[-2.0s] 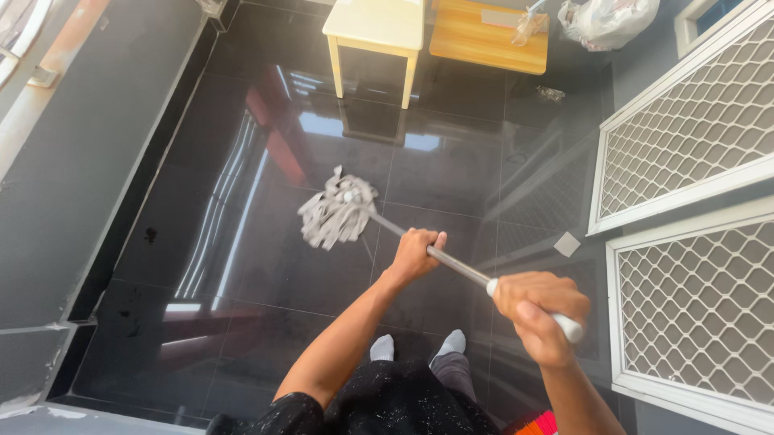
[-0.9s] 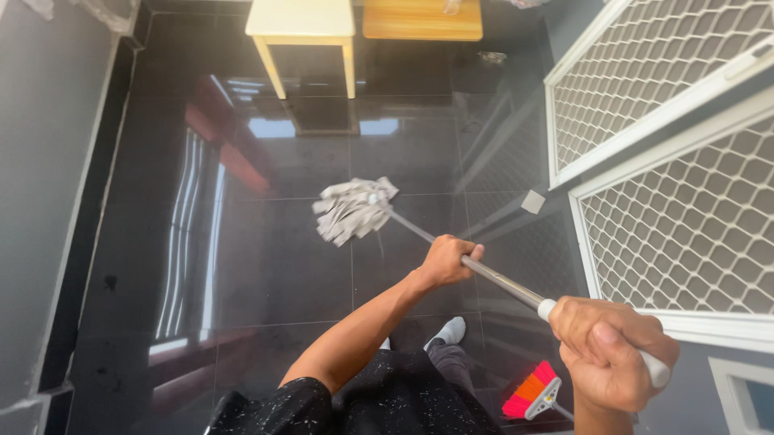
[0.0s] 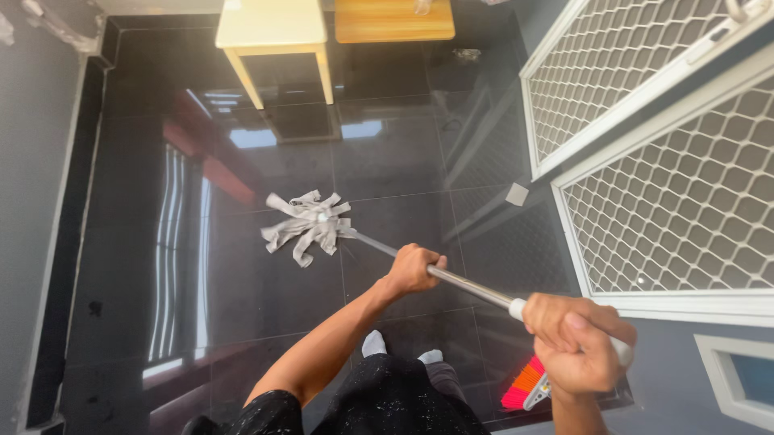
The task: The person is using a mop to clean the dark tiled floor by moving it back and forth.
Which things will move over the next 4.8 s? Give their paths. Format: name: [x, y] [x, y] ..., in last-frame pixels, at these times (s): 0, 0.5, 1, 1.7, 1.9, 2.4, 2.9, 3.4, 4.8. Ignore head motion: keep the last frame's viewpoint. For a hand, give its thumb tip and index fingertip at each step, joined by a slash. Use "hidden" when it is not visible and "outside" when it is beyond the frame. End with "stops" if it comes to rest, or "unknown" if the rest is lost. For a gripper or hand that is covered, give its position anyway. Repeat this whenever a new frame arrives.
gray strip mop with metal handle: [319, 221] [361, 213] [286, 230] [282, 232] [299, 226] [355, 200] [277, 244] [362, 207] [309, 233]
left hand: [444, 257]/[429, 274] [469, 262]/[455, 273] [407, 260]/[394, 278] [413, 265]/[401, 279] [431, 263]/[416, 279] [466, 259]/[456, 270] [423, 253]/[414, 266] [466, 239]/[455, 254] [427, 252]/[415, 264]
right hand: [583, 326]/[580, 350] [622, 332]/[613, 351] [517, 341]/[517, 356] [540, 321]/[541, 338] [564, 338]/[564, 355] [597, 349]/[599, 362] [565, 259]/[562, 285] [616, 291]/[608, 320] [568, 262]/[551, 278]

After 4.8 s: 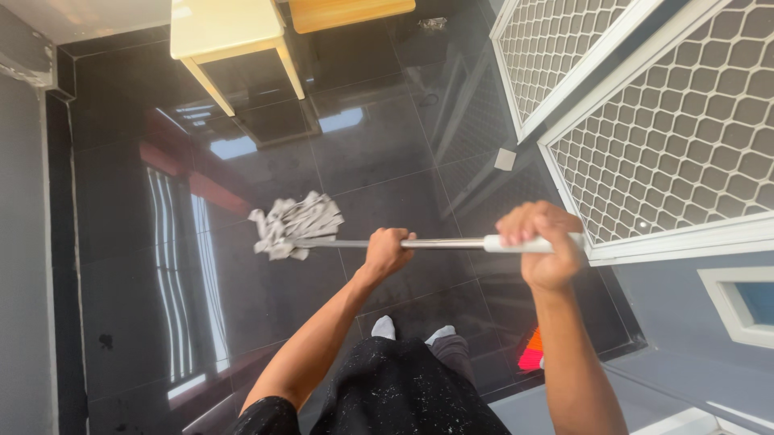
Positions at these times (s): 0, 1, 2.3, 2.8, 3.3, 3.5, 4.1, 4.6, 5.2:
gray strip mop with metal handle: [288, 234] [307, 252] [440, 268] [499, 245] [513, 234] [570, 212] [466, 250] [596, 212] [454, 213]
left hand: [414, 233]/[405, 247] [427, 250]/[416, 261] [522, 260]/[508, 278] [562, 264]/[545, 274] [585, 252]/[564, 263] [615, 257]/[587, 265] [577, 268]/[557, 277] [646, 259]/[619, 263] [564, 234]/[547, 243]
right hand: [547, 221]/[533, 240] [563, 244]/[538, 232] [773, 335]/[712, 314] outside outside outside outside/[769, 292] outside outside/[746, 249]

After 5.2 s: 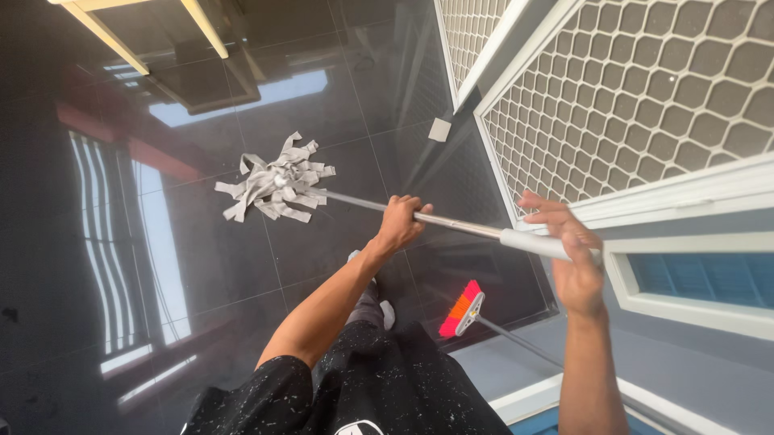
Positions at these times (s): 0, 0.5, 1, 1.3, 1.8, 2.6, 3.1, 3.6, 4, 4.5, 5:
gray strip mop with metal handle: [281, 182] [316, 109] [218, 175] [245, 112] [218, 137] [238, 68] [189, 164] [194, 76] [203, 204] [191, 117] [193, 254]
left hand: [432, 206]/[418, 215] [450, 141]/[433, 156] [400, 149]/[392, 165] [394, 128]/[385, 143] [379, 128]/[368, 141] [366, 96]/[358, 114] [357, 115]/[352, 134] [328, 102]/[312, 128] [343, 144]/[340, 170] [321, 110]/[315, 132] [330, 162]/[324, 179]
right hand: [564, 235]/[526, 223] [544, 113]/[533, 86] [515, 84]/[493, 69] [450, 115]/[424, 94] [458, 36]/outside [389, 57]/[379, 63] outside/[435, 14] [355, 65]/[373, 109] outside/[444, 33] [383, 61]/[402, 86] [405, 18]/[415, 57]

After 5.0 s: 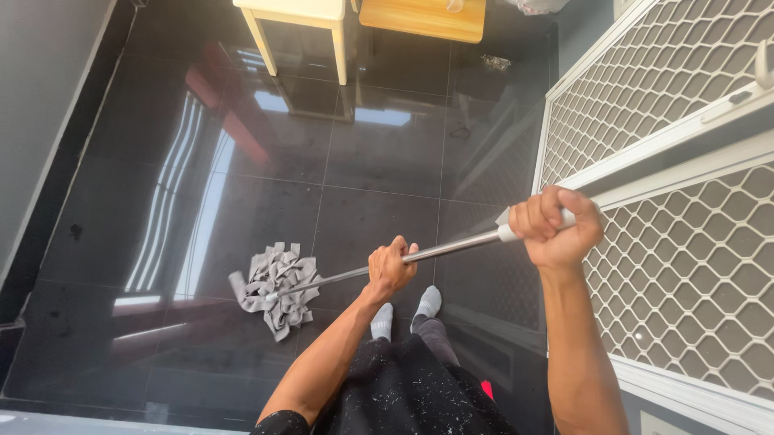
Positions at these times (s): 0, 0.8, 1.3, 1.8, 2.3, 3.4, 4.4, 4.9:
gray strip mop with metal handle: [275, 295] [262, 240] [231, 267] [229, 226] [218, 241] [219, 173] [92, 234] [54, 204]
left hand: [416, 242]/[404, 254] [389, 208]/[380, 220] [361, 218]/[356, 227] [356, 201]/[346, 217] [341, 206]/[336, 223] [323, 164]/[319, 182] [243, 181]/[246, 202] [219, 163]/[222, 188]
right hand: [570, 190]/[562, 221] [537, 176]/[525, 209] [495, 189]/[489, 218] [463, 173]/[462, 207] [423, 216]/[439, 241] [375, 181]/[394, 197] [250, 127]/[280, 141] [193, 110]/[224, 131]

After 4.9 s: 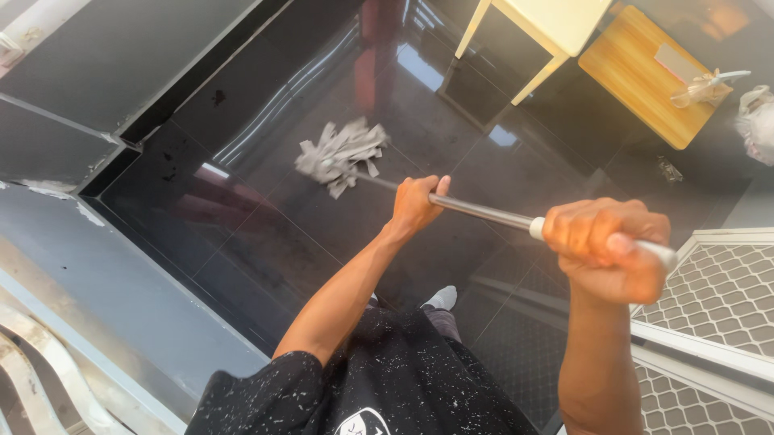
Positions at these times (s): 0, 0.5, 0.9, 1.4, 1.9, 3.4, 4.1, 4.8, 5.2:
gray strip mop with metal handle: [331, 161] [249, 181] [309, 103] [231, 209] [267, 110] [275, 157] [326, 118] [288, 173] [357, 122]
left hand: [447, 178]/[431, 198] [392, 168]/[384, 181] [419, 151]/[401, 156] [411, 196]/[398, 213] [386, 146]/[376, 161] [430, 186]/[425, 200] [441, 158]/[424, 176] [432, 195]/[418, 210] [449, 167]/[432, 185]
right hand: [620, 246]/[612, 266] [541, 222]/[513, 234] [467, 200]/[464, 210] [578, 154]/[562, 201] [435, 217]/[435, 241] [620, 188]/[608, 230] [526, 240]/[529, 266] [601, 218]/[589, 253] [534, 262]/[534, 282]

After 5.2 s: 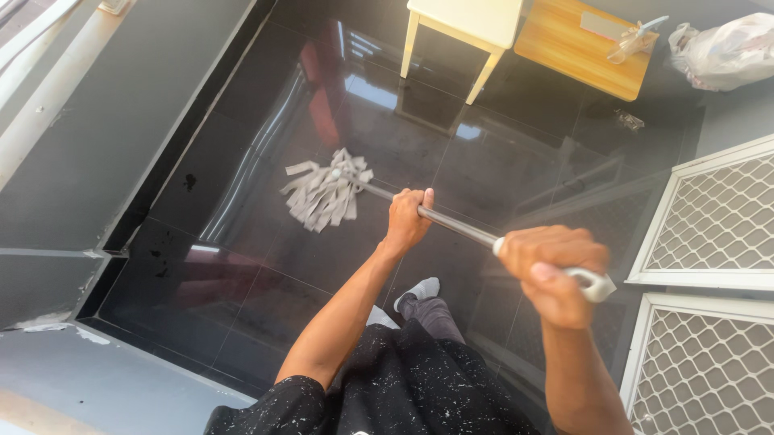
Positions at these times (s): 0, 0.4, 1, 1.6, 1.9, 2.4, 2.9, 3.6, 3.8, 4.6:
gray strip mop with metal handle: [336, 181] [307, 217] [258, 295] [241, 176] [243, 267] [248, 284] [253, 278] [259, 280] [260, 282] [309, 88]
left hand: [432, 190]/[422, 210] [423, 207]/[417, 224] [375, 224]/[374, 244] [351, 165]/[343, 188] [357, 212]/[353, 233] [344, 220]/[341, 242] [350, 221]/[345, 242] [355, 226]/[349, 247] [352, 226]/[349, 246] [382, 132]/[373, 151]
right hand: [548, 272]/[554, 289] [589, 216]/[592, 249] [510, 175]/[521, 203] [432, 159]/[444, 183] [466, 133]/[468, 158] [439, 146]/[445, 162] [448, 148]/[452, 164] [458, 161]/[462, 178] [458, 161]/[463, 177] [442, 144]/[456, 163]

